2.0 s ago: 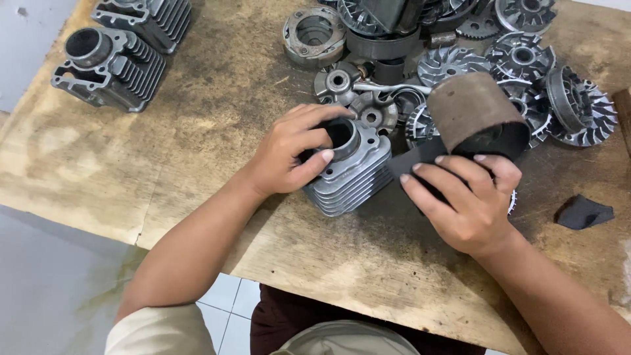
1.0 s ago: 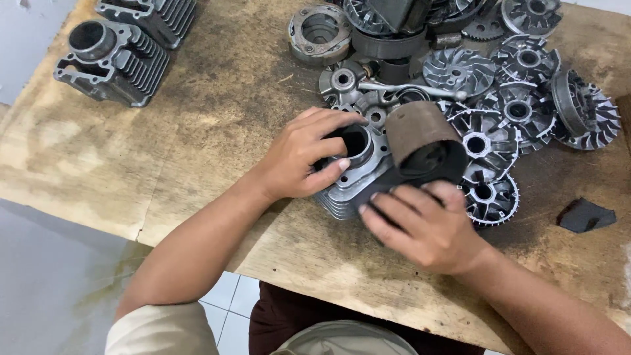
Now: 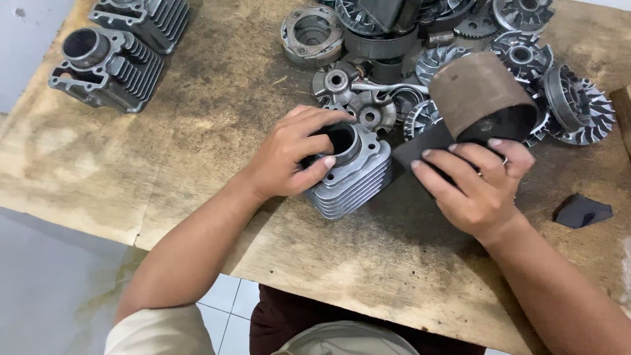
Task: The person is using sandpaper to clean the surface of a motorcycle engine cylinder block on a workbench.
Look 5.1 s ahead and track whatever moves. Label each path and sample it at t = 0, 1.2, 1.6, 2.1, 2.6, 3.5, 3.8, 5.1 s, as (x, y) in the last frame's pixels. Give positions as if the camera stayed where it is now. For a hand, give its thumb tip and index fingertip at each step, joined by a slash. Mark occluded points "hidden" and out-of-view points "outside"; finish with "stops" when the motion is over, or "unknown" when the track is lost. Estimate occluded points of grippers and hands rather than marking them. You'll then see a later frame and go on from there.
finned aluminum cylinder block: (348, 168) (347, 171) (347, 175) (348, 174) (353, 171) (343, 167) (340, 167) (344, 182)
roll of sandpaper: (477, 106) (428, 140) (417, 150) (414, 155) (412, 160) (434, 145) (417, 148) (428, 148)
left hand: (331, 162)/(330, 158) (350, 179)/(336, 169) (350, 180)/(338, 169) (354, 183)/(341, 172) (360, 180)/(346, 171) (312, 139)/(336, 103) (315, 143)/(339, 103) (343, 164)/(362, 128)
right hand: (423, 159)/(415, 159) (391, 199)/(375, 182) (379, 218)/(364, 204) (377, 225)/(363, 209) (357, 247)/(343, 232) (397, 221)/(378, 208) (385, 225)/(361, 208) (400, 215)/(378, 203)

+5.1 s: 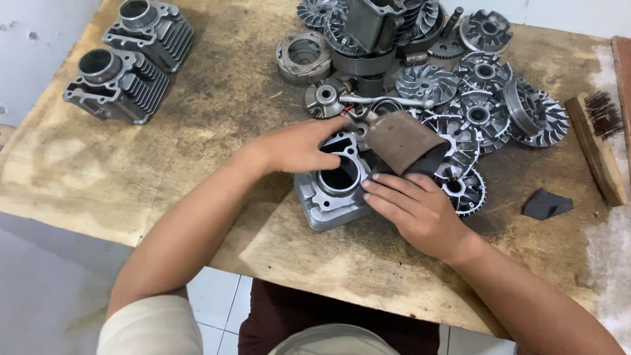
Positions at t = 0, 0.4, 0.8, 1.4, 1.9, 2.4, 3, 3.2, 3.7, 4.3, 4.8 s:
roll of sandpaper: (406, 146) (399, 135) (393, 130) (387, 134) (390, 127) (402, 123) (400, 121) (388, 108) (372, 102) (381, 105) (380, 99)
left hand: (333, 165)/(349, 134) (337, 168)/(349, 133) (337, 167)/(348, 131) (336, 176)/(350, 136) (343, 171)/(346, 128) (343, 159)/(349, 123) (339, 152)/(346, 123) (338, 149)/(348, 122) (335, 146)/(346, 115) stops
right hand: (384, 205)/(365, 197) (389, 198)/(362, 193) (387, 190)/(361, 187) (386, 192)/(364, 191) (386, 189)/(360, 181) (378, 184)/(357, 167) (376, 179)/(353, 161) (366, 168)/(349, 154) (363, 158)/(335, 143) (370, 158)/(343, 142) (372, 157)/(344, 142)

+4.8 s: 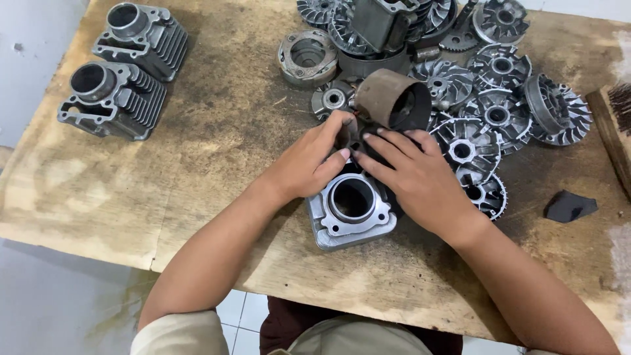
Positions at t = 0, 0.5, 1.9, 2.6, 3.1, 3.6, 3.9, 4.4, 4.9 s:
roll of sandpaper: (391, 104) (408, 109) (464, 159) (474, 181) (423, 150) (397, 156) (402, 147) (374, 152) (381, 126)
left hand: (346, 155)/(354, 121) (340, 152)/(352, 122) (364, 191)/(360, 180) (351, 238)/(352, 159) (361, 240)/(329, 169) (359, 249)/(320, 167) (361, 253)/(319, 166) (357, 250)/(319, 167) (362, 253)/(316, 169)
right hand: (385, 165)/(355, 151) (400, 169)/(371, 159) (384, 220)/(370, 189) (391, 230)/(375, 191) (385, 210)/(352, 193) (368, 236)/(338, 219) (356, 237)/(338, 208) (347, 238)/(330, 215) (347, 209)/(330, 191)

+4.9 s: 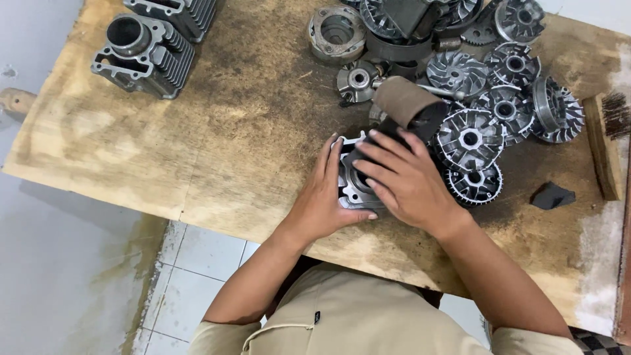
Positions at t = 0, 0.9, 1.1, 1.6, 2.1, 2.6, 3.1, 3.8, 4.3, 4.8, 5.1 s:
finned aluminum cylinder block: (361, 175) (360, 182) (364, 180) (368, 177) (369, 175) (367, 175) (368, 175) (372, 174) (380, 173) (377, 166) (368, 165)
roll of sandpaper: (407, 110) (364, 147) (381, 141) (416, 147) (432, 149) (411, 143) (422, 125) (427, 140) (450, 133) (464, 131) (466, 130)
left hand: (372, 220)/(339, 143) (375, 219)/(340, 148) (379, 221)/(343, 140) (381, 223)/(346, 141) (380, 223)/(345, 141) (378, 220)/(344, 142) (381, 220)/(345, 141) (381, 220)/(345, 139) (376, 196)/(393, 146) (396, 181)/(369, 128) (385, 147)/(327, 153)
right hand: (367, 181)/(353, 164) (377, 201)/(362, 182) (381, 215)/(368, 194) (392, 205)/(380, 192) (401, 213)/(381, 195) (385, 211)/(364, 195) (391, 201)/(376, 175) (409, 211)/(391, 191) (439, 202)/(421, 184) (452, 198)/(432, 175) (455, 197)/(434, 173)

